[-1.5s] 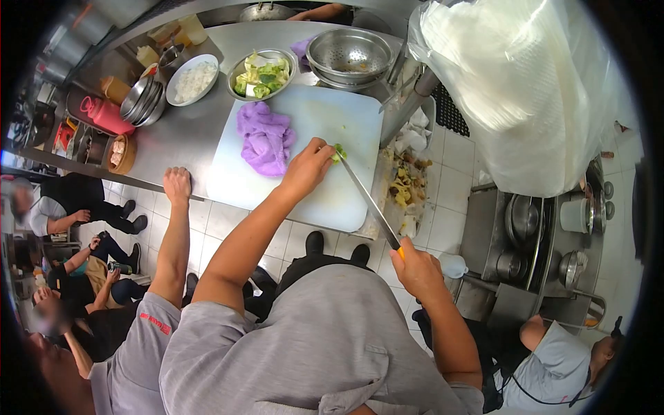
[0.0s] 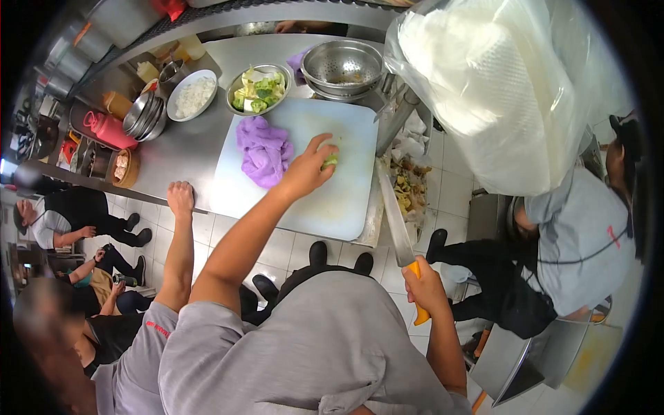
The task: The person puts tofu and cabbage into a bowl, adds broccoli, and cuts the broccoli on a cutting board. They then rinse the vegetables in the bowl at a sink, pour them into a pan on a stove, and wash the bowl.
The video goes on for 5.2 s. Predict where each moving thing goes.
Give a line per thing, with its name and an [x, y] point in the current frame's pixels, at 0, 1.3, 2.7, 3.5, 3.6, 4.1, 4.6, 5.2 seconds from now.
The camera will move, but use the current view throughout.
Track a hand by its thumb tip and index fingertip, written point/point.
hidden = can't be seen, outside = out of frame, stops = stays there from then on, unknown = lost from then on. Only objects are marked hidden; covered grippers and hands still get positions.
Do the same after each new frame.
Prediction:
knife with orange handle: [402, 244] [365, 228] [342, 247] [395, 248] [405, 245] [442, 249] [420, 227] [377, 193]
purple cloth: [265, 150] [265, 150] [265, 150] [284, 133] [329, 137] [340, 125] [353, 196] [276, 184]
broccoli piece: [330, 160] [325, 181] hidden hidden hidden hidden hidden hidden
left hand: [331, 167]/[334, 152] [319, 185]/[321, 180] [241, 90]/[232, 80] [307, 146]/[304, 134] [350, 153]/[350, 145] [350, 107]/[343, 99] [361, 235]/[366, 228] [291, 188]/[290, 182]
right hand: [404, 271]/[408, 266] [383, 265]/[395, 259] [355, 269]/[352, 251] [392, 287]/[401, 264] [400, 287]/[410, 264] [439, 294]/[446, 270] [430, 276]/[432, 248] [390, 230]/[390, 209]

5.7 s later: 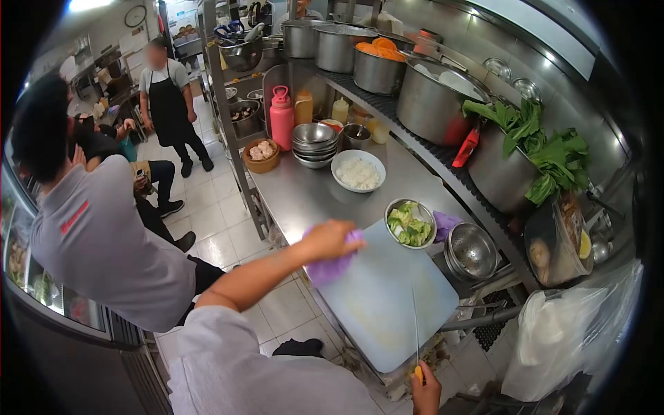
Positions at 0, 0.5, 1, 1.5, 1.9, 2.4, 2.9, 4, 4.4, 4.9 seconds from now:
knife with orange handle: [417, 348] [393, 308] [396, 314] [396, 314] [396, 314] hidden hidden hidden hidden hidden
purple cloth: [332, 259] [324, 205] [324, 205] [324, 205] [324, 205] [324, 205] hidden hidden hidden hidden
steel mixing bowl: [411, 223] [411, 223] [399, 243] [432, 388] [464, 388] [531, 338] [573, 329] [589, 359] stops
left hand: [363, 246]/[353, 232] [389, 216]/[384, 219] [375, 240]/[372, 241] [411, 377]/[405, 377] [445, 379]/[444, 380] [522, 333]/[518, 335] [569, 321]/[567, 324] [588, 353]/[587, 357] stops
right hand: [418, 375]/[422, 364] [399, 341]/[406, 325] [441, 386]/[444, 376] outside [520, 387]/[522, 379] [548, 346]/[547, 344] [578, 349]/[579, 352] [590, 355]/[596, 353] [586, 362]/[590, 360] [586, 361]/[592, 359]

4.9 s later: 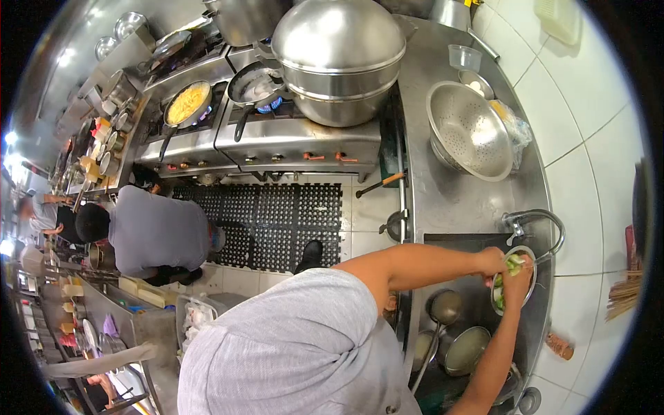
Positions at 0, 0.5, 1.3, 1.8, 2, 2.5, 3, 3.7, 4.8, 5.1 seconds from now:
steel mixing bowl: [514, 280] [511, 278] [501, 274] [516, 277] [510, 276] [514, 298] [514, 314] [466, 287] [232, 122] [233, 76]
left hand: [503, 269]/[501, 275] [499, 266]/[498, 270] [486, 254]/[486, 256] [503, 258]/[501, 259] [498, 272]/[506, 264] [511, 310]/[511, 302] [508, 334]/[510, 325] [451, 275]/[449, 278] [216, 133]/[222, 136] [226, 82]/[224, 85]
right hand: [505, 271]/[527, 252] [497, 289]/[525, 262] [504, 282]/[524, 267] [519, 278]/[537, 286] [516, 281]/[529, 292] [510, 295]/[521, 304] [511, 312]/[518, 320] [461, 276]/[483, 271] [313, 196]/[319, 180] [281, 183]/[289, 170]

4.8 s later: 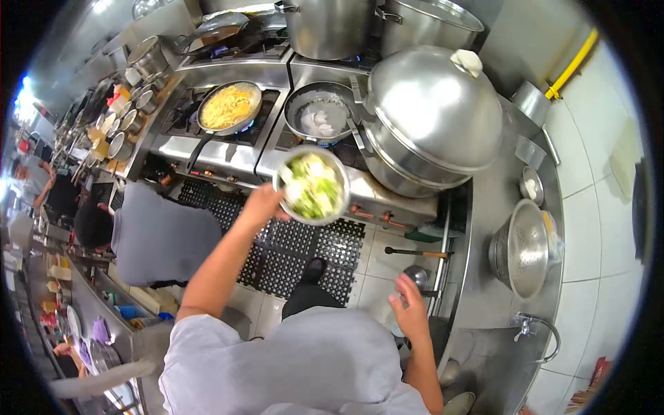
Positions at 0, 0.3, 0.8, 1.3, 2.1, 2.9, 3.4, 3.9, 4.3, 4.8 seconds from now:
steel mixing bowl: [311, 186] [303, 98] [307, 73] [285, 149] [510, 379] [503, 349] [513, 346] [513, 346] [513, 346] [493, 329]
smaller steel bowl: [415, 403] [415, 403] [415, 403] [415, 403] [415, 403] [416, 404] [482, 351] [466, 370] [503, 327] [482, 314]
long metal ladle: hidden hidden hidden hidden [447, 400] [450, 380] stops
left hand: [285, 190]/[290, 191] [293, 106]/[289, 108] [302, 87]/[301, 72] [243, 147]/[251, 147] [502, 364]/[496, 360] [476, 315]/[468, 319] [466, 340]/[462, 342] [468, 359]/[461, 360] [469, 310]/[462, 312] [470, 316]/[461, 311]
right hand: [391, 299]/[397, 282] [358, 275]/[366, 259] [373, 280]/[382, 265] [465, 366]/[474, 359] outside/[446, 412] [432, 391]/[433, 388] [477, 365]/[475, 367] [469, 372]/[469, 366] [515, 359]/[513, 350] [532, 330]/[532, 323]

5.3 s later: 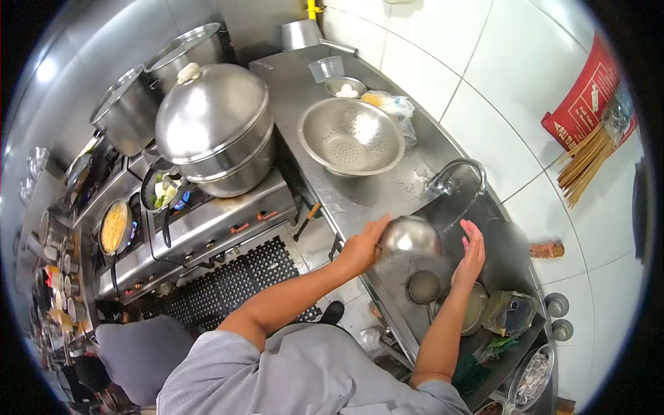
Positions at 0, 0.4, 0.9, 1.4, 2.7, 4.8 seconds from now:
steel mixing bowl: [409, 240] [247, 314] outside outside outside hidden
smaller steel bowl: [409, 240] [254, 307] outside outside outside hidden
left hand: [378, 244]/[387, 216] [245, 316]/[250, 305] outside outside outside unknown
right hand: [472, 233]/[467, 223] [344, 275]/[342, 260] [252, 340]/[252, 335] [253, 360]/[261, 358] [291, 322]/[301, 324] unknown

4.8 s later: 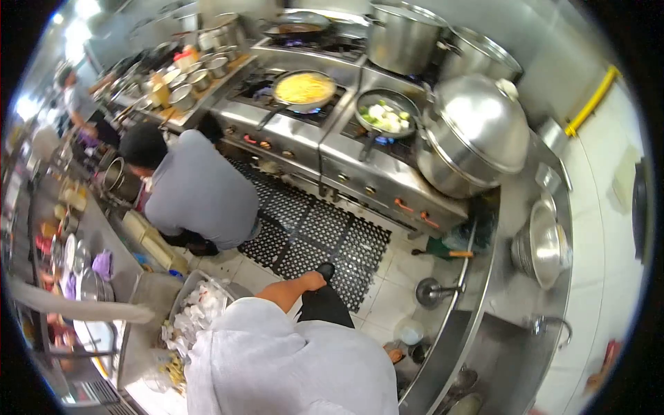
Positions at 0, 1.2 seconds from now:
long metal ladle: [456, 388] [495, 294]

